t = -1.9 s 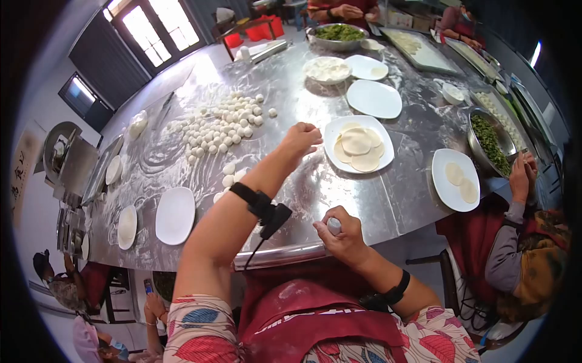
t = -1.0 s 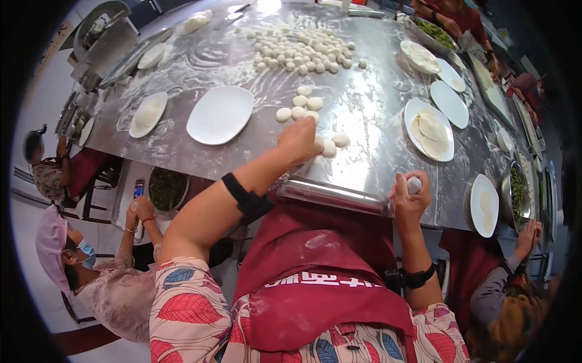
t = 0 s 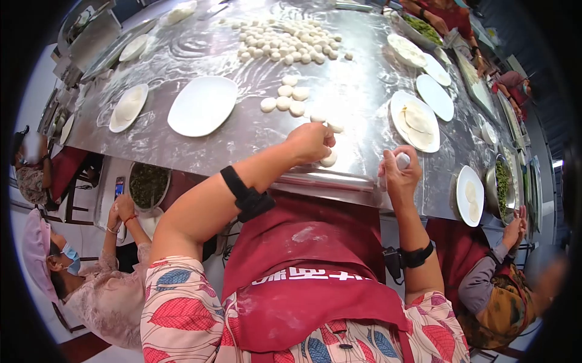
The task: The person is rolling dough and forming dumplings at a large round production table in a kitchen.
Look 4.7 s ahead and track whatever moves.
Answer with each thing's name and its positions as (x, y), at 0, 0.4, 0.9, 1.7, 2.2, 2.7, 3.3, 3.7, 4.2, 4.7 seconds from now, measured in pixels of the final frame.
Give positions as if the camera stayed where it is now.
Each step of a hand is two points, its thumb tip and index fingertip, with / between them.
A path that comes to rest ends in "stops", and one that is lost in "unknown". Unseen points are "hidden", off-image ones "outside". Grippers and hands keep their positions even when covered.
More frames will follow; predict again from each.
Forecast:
steel rolling pin with handle: (329, 181) (332, 179) (328, 185) (329, 182) (326, 185) (330, 184) (332, 163) (331, 176) (343, 188) (349, 186)
white dough piece: (327, 159) (328, 161) (335, 165) (334, 161) (337, 161) (340, 161) (339, 150) (337, 159) (343, 159) (427, 118)
white dough piece: (336, 126) (336, 126) (336, 126) (336, 126) (336, 126) (336, 126) (336, 126) (336, 126) (344, 123) (351, 120)
left hand: (325, 150)/(327, 145) (330, 155)/(328, 150) (329, 150)/(328, 149) (329, 153)/(327, 151) (330, 153)/(329, 154) (333, 155)/(330, 151) (337, 148)/(335, 146) (334, 152)/(334, 152) (362, 146)/(361, 146) (349, 124)/(350, 114)
right hand: (386, 150)/(393, 156) (384, 142)/(392, 145) (383, 150)/(392, 151) (384, 148)/(393, 150) (382, 162)/(391, 160) (384, 153)/(393, 154) (376, 120)/(386, 119) (385, 142)/(394, 143) (386, 174)/(395, 175) (389, 173)/(398, 173)

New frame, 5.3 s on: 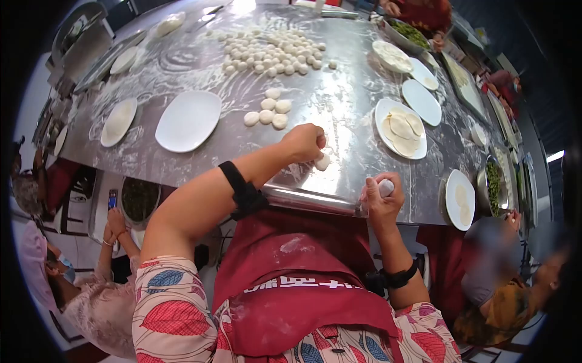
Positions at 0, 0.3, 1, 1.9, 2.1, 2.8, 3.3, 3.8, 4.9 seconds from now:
steel rolling pin with handle: (314, 200) (309, 178) (311, 183) (309, 175) (308, 194) (310, 173) (310, 175) (309, 179) (310, 199)
left hand: (317, 155)/(317, 147) (315, 160)/(316, 155) (314, 161)/(314, 157) (315, 160)/(315, 158) (311, 163)/(310, 162) (322, 157)/(319, 155) (326, 157)/(322, 156) (322, 161)/(320, 158) (321, 158)/(317, 158)
right hand: (368, 179)/(376, 181) (360, 137)/(368, 139) (363, 147)/(372, 150) (359, 133)/(370, 132) (364, 160)/(374, 157) (355, 126)/(367, 123) (359, 129)/(369, 128) (362, 140)/(374, 137) (366, 171)/(377, 170)

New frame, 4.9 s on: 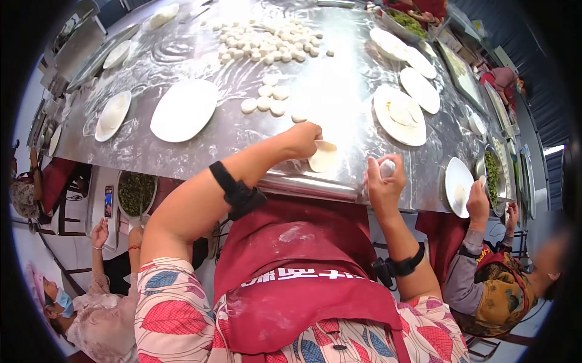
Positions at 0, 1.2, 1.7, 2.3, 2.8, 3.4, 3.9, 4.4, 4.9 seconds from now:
steel rolling pin with handle: (311, 186) (322, 184) (332, 178) (343, 173) (315, 184) (310, 178) (311, 174) (311, 168) (308, 162)
white dough piece: (323, 156) (399, 91) (386, 91) (397, 112) stops
white dough piece: (299, 116) (313, 116) hidden hidden (302, 114) (317, 153) (318, 158) (321, 151) (322, 146)
left hand: (322, 145)/(317, 144) (310, 123)/(313, 110) (375, 88)/(385, 78) (398, 88)/(391, 86) (302, 116)/(299, 107) (317, 148)/(318, 142) (317, 151)/(315, 149) (314, 148)/(315, 149) (316, 146)/(316, 142)
right hand: (368, 156)/(378, 155) (368, 164)/(380, 163) (371, 163)/(380, 162) (368, 169)/(380, 164) (368, 162)/(377, 164) (369, 144)/(377, 146) (365, 139)/(374, 141) (362, 126)/(372, 129) (357, 117)/(367, 116)

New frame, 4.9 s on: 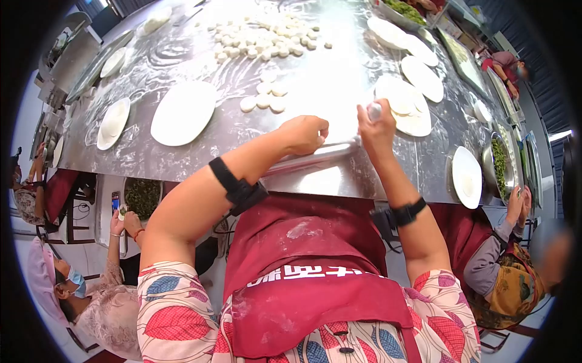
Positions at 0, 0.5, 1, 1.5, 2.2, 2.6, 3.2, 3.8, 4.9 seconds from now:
steel rolling pin with handle: (311, 158) (315, 183) (315, 164) (312, 161) (313, 175) (314, 182) (310, 162) (337, 184) (308, 186)
white dough piece: (325, 141) (326, 139) (330, 149) (329, 145) (327, 153) (327, 153) (324, 146) (373, 129) (419, 120)
white dough piece: (247, 104) (247, 104) (247, 104) (247, 104) (247, 104) (247, 104) (247, 104) (247, 104) (269, 126)
left hand: (318, 141)/(318, 137) (320, 133)/(317, 129) (321, 146)/(318, 142) (323, 143)/(321, 140) (318, 151)/(317, 148) (317, 150)/(319, 146) (319, 143)/(316, 143) (380, 117)/(377, 118) (270, 126)/(261, 120)
right hand: (359, 109)/(369, 108) (373, 156)/(384, 160) (367, 120)/(378, 120) (365, 114)/(378, 114) (371, 139)/(382, 138) (372, 152)/(384, 150) (366, 118)/(378, 116) (375, 168)/(388, 166) (374, 171)/(384, 172)

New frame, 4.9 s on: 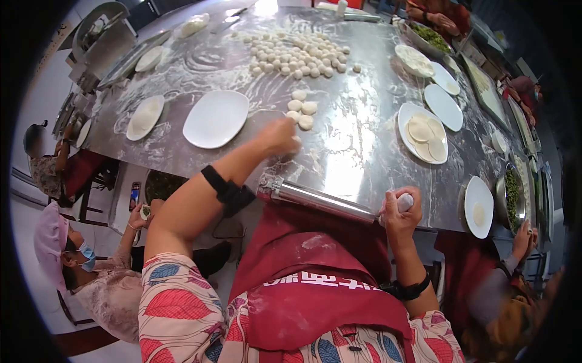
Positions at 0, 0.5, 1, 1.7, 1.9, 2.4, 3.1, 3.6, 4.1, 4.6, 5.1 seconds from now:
steel rolling pin with handle: (326, 201) (336, 179) (339, 184) (335, 181) (333, 185) (332, 196) (334, 178) (337, 176) (336, 175) (336, 173) (345, 202)
white dough piece: (296, 142) (345, 165) (347, 170) (345, 169) (343, 172) (342, 173) (348, 165) (352, 164) (349, 164) (341, 162) (396, 152)
left hand: (297, 142)/(289, 136) (344, 165)/(344, 161) (345, 166)/(344, 164) (337, 166)/(337, 164) (337, 166)/(336, 163) (335, 163)/(335, 161) (342, 163)/(339, 161) (349, 166)/(345, 164) (345, 162)/(344, 161) (343, 163)/(336, 161) (407, 138)/(403, 140)
right hand: (388, 193)/(397, 195) (381, 138)/(390, 138) (387, 150)/(397, 148) (386, 145)/(397, 143) (388, 153)/(398, 150) (389, 169)/(399, 168) (383, 140)/(395, 136) (384, 139)/(395, 135) (383, 139)/(394, 135) (382, 134)/(393, 131) (386, 197)/(400, 194)

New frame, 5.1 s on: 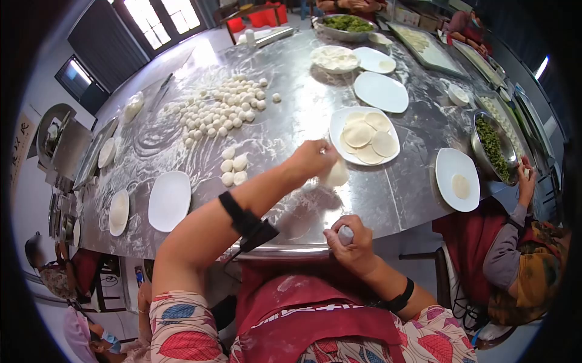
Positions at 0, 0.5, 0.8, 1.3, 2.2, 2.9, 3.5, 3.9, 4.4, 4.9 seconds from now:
steel rolling pin with handle: (286, 250) (282, 252) (279, 254) (278, 238) (272, 234) (277, 237) stops
white dough piece: (335, 172) (342, 130) (342, 130) (342, 130) (325, 120) (285, 165) (289, 164) stops
left hand: (336, 155)/(334, 158) (247, 176)/(238, 158) (249, 199)/(250, 182) (286, 247)/(281, 226) (294, 230)/(286, 207) (281, 162)/(287, 166) (288, 165)/(288, 165) (287, 165)/(289, 164) (286, 164)/(294, 163) (293, 172)/(291, 169)
right hand: (326, 232)/(337, 224) (326, 230)/(337, 222) (326, 231)/(337, 226) (348, 158)/(342, 171) (331, 106)/(331, 110) (287, 172)/(284, 158) (291, 153)/(292, 158) (293, 151)/(296, 158) (294, 148)/(294, 157) (296, 153)/(298, 157)

